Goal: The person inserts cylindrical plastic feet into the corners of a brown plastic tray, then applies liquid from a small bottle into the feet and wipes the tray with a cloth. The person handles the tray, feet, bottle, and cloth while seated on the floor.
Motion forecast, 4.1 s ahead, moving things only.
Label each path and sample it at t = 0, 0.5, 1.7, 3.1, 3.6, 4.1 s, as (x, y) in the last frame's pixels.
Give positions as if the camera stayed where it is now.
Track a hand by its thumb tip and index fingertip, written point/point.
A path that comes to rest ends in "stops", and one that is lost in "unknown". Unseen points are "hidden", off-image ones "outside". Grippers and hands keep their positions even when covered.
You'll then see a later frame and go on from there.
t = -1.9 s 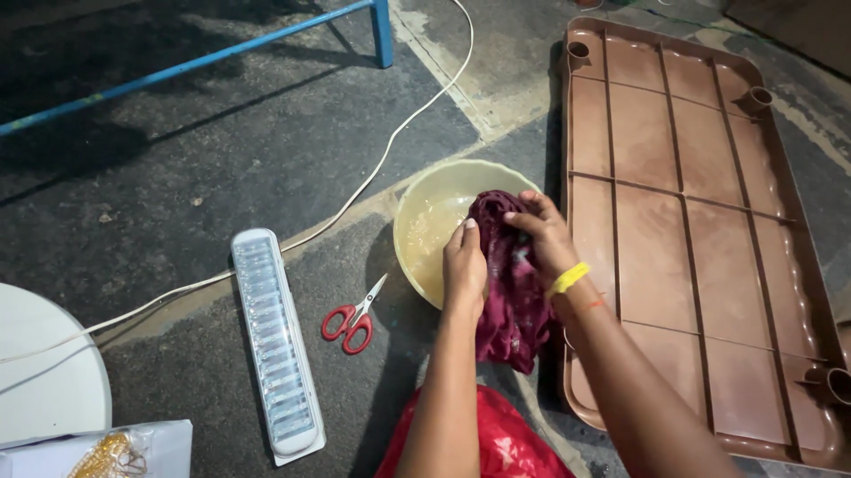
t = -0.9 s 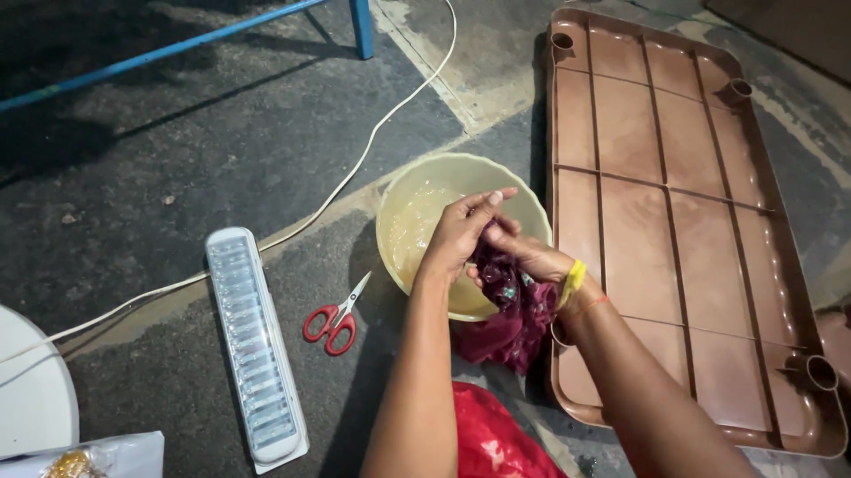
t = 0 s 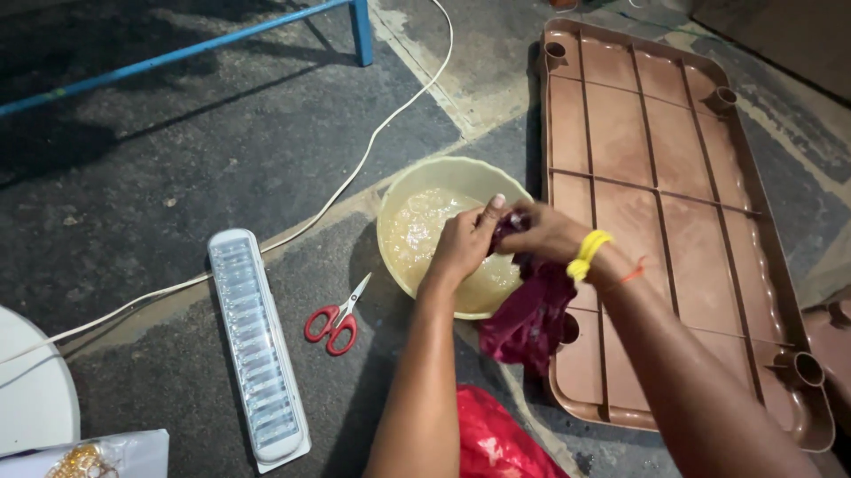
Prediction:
maroon patterned cloth: (529, 299) (507, 244) (555, 273) (538, 303) (480, 225) (497, 302)
left hand: (500, 201)/(497, 217) (480, 197)/(499, 196) (447, 196)/(455, 185) (486, 196)/(493, 196) (467, 163)/(477, 179) (498, 168)/(514, 172)
right hand: (500, 244)/(504, 223) (483, 239)/(495, 205) (471, 255)/(482, 241) (473, 241)/(499, 223) (479, 246)/(493, 242) (471, 260)/(481, 265)

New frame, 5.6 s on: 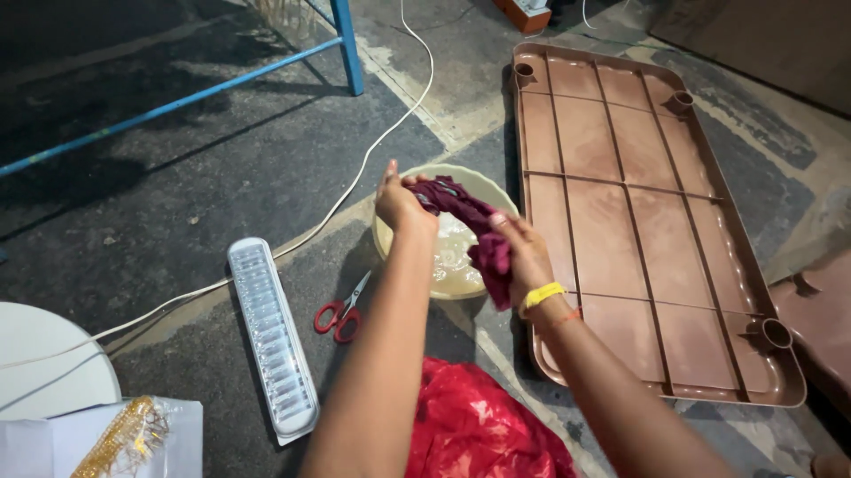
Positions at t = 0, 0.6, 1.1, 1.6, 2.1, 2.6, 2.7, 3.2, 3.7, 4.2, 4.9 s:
maroon patterned cloth: (476, 219) (475, 234) (641, 308) (733, 389) (817, 436) outside outside outside outside (672, 326) (646, 322)
left hand: (396, 173)/(395, 160) (444, 207)/(440, 201) (563, 260)/(563, 254) (587, 272)/(581, 267) (576, 323)/(592, 322) (577, 475)/(569, 451) (573, 474)/(567, 447) (557, 458)/(546, 433) (622, 451)/(599, 375) (584, 300)/(574, 267) (503, 322)/(501, 310)
right hand: (499, 216)/(493, 209) (497, 198)/(491, 213) (682, 306)/(663, 295) (843, 428)/(821, 404) outside outside outside outside outside (744, 292)/(785, 255) (575, 346)/(562, 324)

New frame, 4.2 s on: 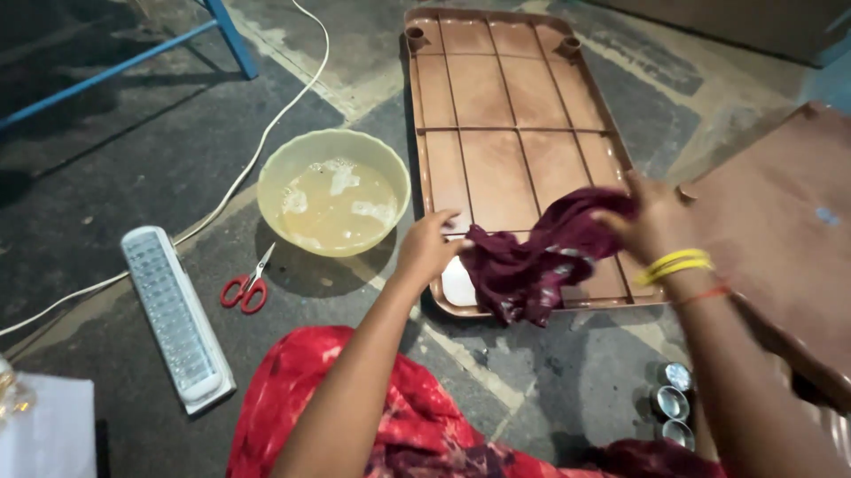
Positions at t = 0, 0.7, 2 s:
maroon patterned cloth: (545, 255) (539, 258) (514, 248)
left hand: (470, 246)/(459, 217) (421, 282)/(419, 271) (425, 268)/(419, 267)
right hand: (597, 213)/(625, 172) (480, 291)/(467, 274) (454, 286)/(433, 262)

